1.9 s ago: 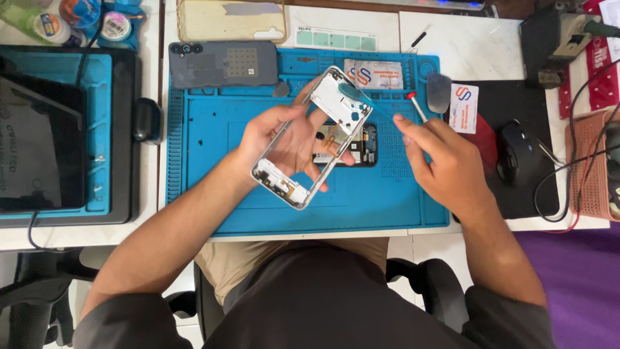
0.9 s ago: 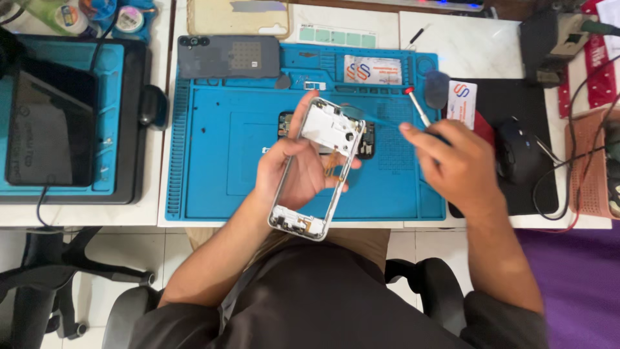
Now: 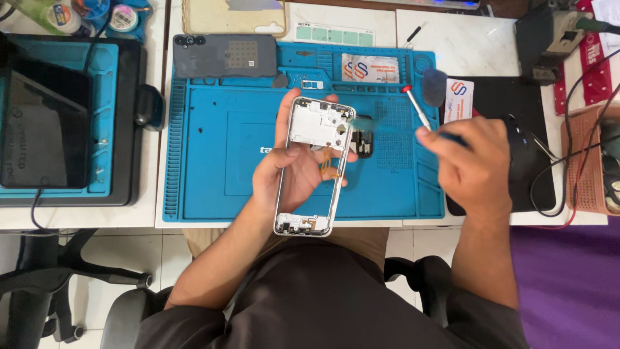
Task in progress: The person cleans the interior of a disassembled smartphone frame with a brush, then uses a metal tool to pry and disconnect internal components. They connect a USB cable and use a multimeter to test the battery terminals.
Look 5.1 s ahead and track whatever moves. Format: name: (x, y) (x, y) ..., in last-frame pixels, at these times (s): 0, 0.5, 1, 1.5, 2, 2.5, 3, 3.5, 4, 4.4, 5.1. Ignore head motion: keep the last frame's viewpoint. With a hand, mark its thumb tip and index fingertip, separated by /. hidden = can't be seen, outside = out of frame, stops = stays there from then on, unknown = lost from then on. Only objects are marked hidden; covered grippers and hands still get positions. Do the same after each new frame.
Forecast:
blue toothbrush: (415, 132) (394, 122) (364, 146) (386, 121) (365, 152) (373, 134) (375, 148) (386, 124) (360, 145) (376, 121) (395, 143)
left hand: (292, 152)/(297, 86) (297, 150)/(306, 88) (301, 150)/(314, 90) (296, 137)/(320, 96) (295, 137)/(317, 98) (294, 136)/(317, 99) (281, 139)/(299, 94) (282, 136)/(297, 90) (284, 136)/(306, 94) (272, 134)/(289, 88) (277, 153)/(286, 97)
right hand: (438, 137)/(420, 136) (419, 134)/(397, 123) (401, 152)/(373, 144) (410, 136)/(382, 124) (401, 161)/(372, 155) (406, 146)/(375, 137) (409, 157)/(382, 151) (406, 138)/(382, 128) (395, 154)/(370, 146) (407, 137)/(381, 122) (425, 155)/(401, 146)

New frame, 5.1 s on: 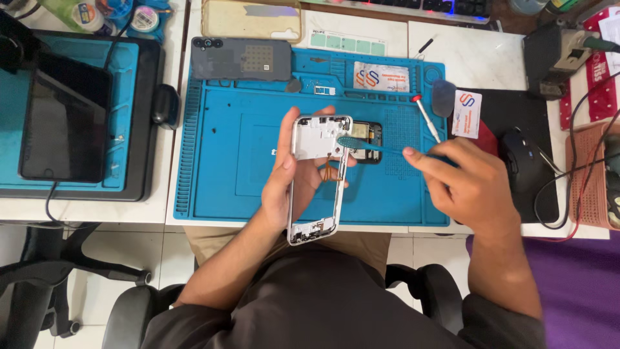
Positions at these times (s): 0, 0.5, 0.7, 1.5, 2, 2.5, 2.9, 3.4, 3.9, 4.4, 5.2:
silver and white smartphone frame: (319, 178) (321, 180) (320, 178) (326, 184) (343, 145) (338, 140) (334, 141) (329, 142) (324, 138) stops
blue toothbrush: (402, 151) (415, 134) (413, 135) (405, 98) (358, 88) (359, 79) (359, 78) (392, 49) (392, 52) (369, 75) (386, 48)
left hand: (287, 156)/(297, 102) (291, 153)/(305, 101) (290, 150)/(304, 100) (322, 126)/(360, 106) (346, 92)/(385, 101) (334, 89)/(368, 71) (331, 90)/(366, 70) (324, 90)/(357, 70) (318, 86)/(350, 65) (313, 85)/(347, 63) (318, 87)/(352, 66)
right hand: (431, 164)/(408, 154) (448, 146)/(422, 137) (445, 146)/(419, 138) (443, 94)/(414, 99) (382, 77)/(371, 88) (391, 71)/(378, 83) (392, 68)/(380, 78) (411, 44)/(392, 56) (411, 43)/(391, 55) (401, 59)/(388, 70) (402, 47)/(389, 53)

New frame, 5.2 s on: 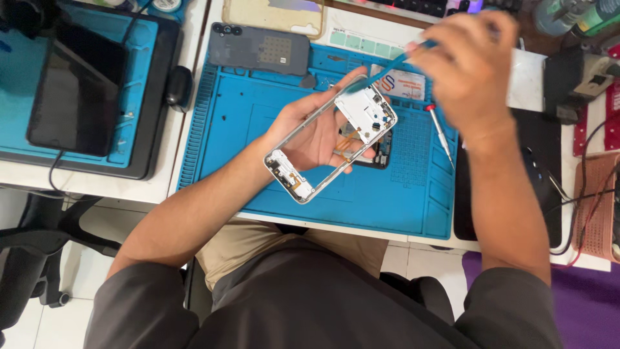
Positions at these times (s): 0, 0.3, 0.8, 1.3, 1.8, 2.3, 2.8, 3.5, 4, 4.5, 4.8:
silver and white smartphone frame: (330, 140) (332, 140) (337, 140) (336, 136) (336, 142) (337, 130) (313, 76) (284, 43) (264, 39) stops
blue toothbrush: (405, 55) (380, 75) (410, 55) (372, 73) (341, 101) (385, 63) (410, 53) (368, 83) (370, 91) (351, 107) (348, 111)
left hand: (332, 87)/(368, 69) (332, 87)/(369, 71) (336, 87)/(373, 69) (336, 82)/(372, 65) (347, 82)/(383, 76) (335, 76)/(366, 56) (280, 33)/(325, 19) (267, 32)/(316, 18) (268, 34)/(297, 8) stops
right hand: (421, 56)/(408, 60) (413, 69)/(399, 73) (418, 55)/(405, 61) (389, 66)/(378, 75) (377, 90)/(365, 97) (397, 68)/(387, 67) (406, 59)/(408, 50) (370, 99)/(374, 77) (376, 117)/(362, 98) (370, 125)/(353, 109) (365, 127)/(350, 109)

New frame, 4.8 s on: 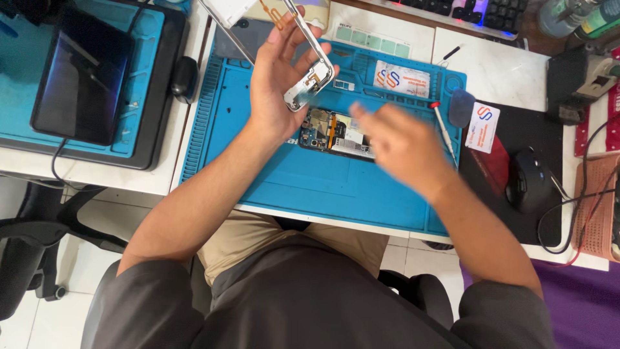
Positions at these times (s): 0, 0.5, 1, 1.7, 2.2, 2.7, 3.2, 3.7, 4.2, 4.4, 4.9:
silver and white smartphone frame: (268, 34) (285, 36) (289, 39) (349, 133) (337, 119) (335, 115) (326, 100) (323, 99) (323, 103) (322, 102) (322, 98)
blue toothbrush: (352, 108) (360, 104) (387, 105) (406, 95) (395, 83) (395, 87) (387, 102) (418, 88) (414, 94) (424, 86) (387, 119)
left hand: (274, 31)/(303, 7) (272, 29)/(316, 20) (285, 33)/(319, 24) (330, 76)/(382, 99) (322, 68)/(371, 85) (318, 64)/(368, 76) (296, 50)/(353, 58) (296, 46)/(357, 61) (299, 51)/(353, 64) (298, 47)/(357, 65) (300, 45)/(351, 57)
right hand: (368, 123)/(354, 105) (377, 119)/(362, 102) (379, 126)/(381, 112) (383, 105)/(384, 85) (399, 104)/(393, 85) (399, 104)/(391, 89) (401, 118)/(392, 105) (426, 102)/(419, 92) (427, 108)/(418, 99) (422, 104)/(419, 105) (404, 127)/(395, 113)

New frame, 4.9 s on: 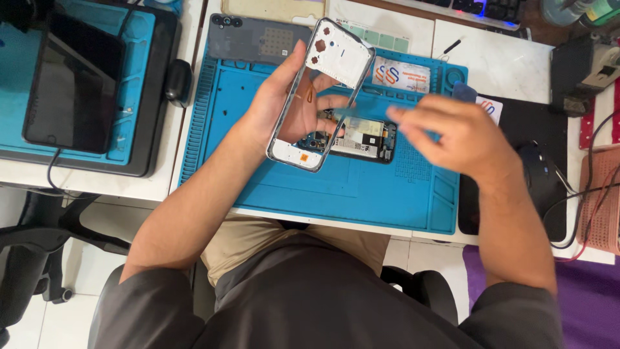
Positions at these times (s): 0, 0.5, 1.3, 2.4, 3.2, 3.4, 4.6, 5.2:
silver and white smartphone frame: (321, 96) (321, 95) (293, 66) (285, 72) (267, 64) (287, 79) (311, 50) (309, 58)
blue toothbrush: (387, 115) (384, 131) (381, 142) (343, 170) (336, 166) (405, 162) (377, 97) (367, 146)
left hand: (296, 43)/(349, 53) (294, 41)/(347, 52) (241, 38)/(298, 21) (228, 55)/(286, 22) (216, 66)/(259, 21) (235, 77)/(285, 36) (272, 38)/(325, 24) (268, 46)/(318, 24)
right hand: (404, 123)/(396, 110) (399, 138)/(403, 139) (380, 158)/(375, 141) (344, 184)/(341, 164) (339, 181)/(339, 162) (371, 163)/(374, 143) (386, 124)/(379, 98) (369, 154)/(368, 140)

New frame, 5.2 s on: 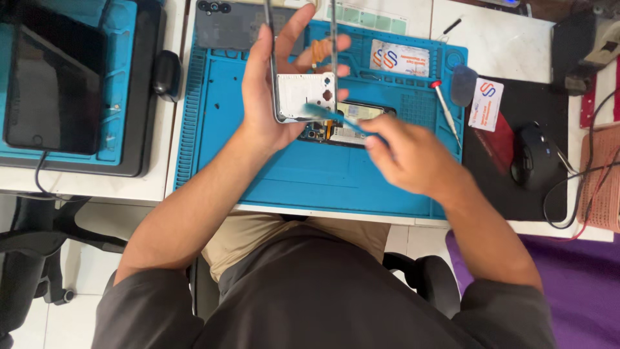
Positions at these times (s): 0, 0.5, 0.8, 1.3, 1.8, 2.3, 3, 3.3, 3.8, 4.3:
silver and white smartphone frame: (303, 44) (330, 61) (330, 63) (330, 69) (332, 72) (330, 74) (317, 80) (309, 74) (331, 99) (323, 87)
blue toothbrush: (366, 134) (392, 116) (397, 114) (395, 124) (449, 77) (439, 81) (431, 89) (419, 90) (422, 81) (418, 109)
left hand: (260, 32)/(311, 7) (291, 35)/(346, 31) (292, 38)/(344, 32) (294, 39)/(350, 30) (296, 44)/(357, 41) (299, 47)/(361, 58) (294, 58)/(340, 20) (284, 44)/(333, 8) (317, 70)/(362, 45) (302, 60)/(349, 30)
right hand: (368, 142)/(366, 127) (404, 130)/(396, 114) (409, 126)/(401, 112) (419, 129)/(412, 115) (447, 99)/(443, 81) (441, 102)/(440, 87) (430, 95)/(432, 80) (421, 99)/(422, 82) (425, 95)/(426, 81) (422, 126)/(419, 110)

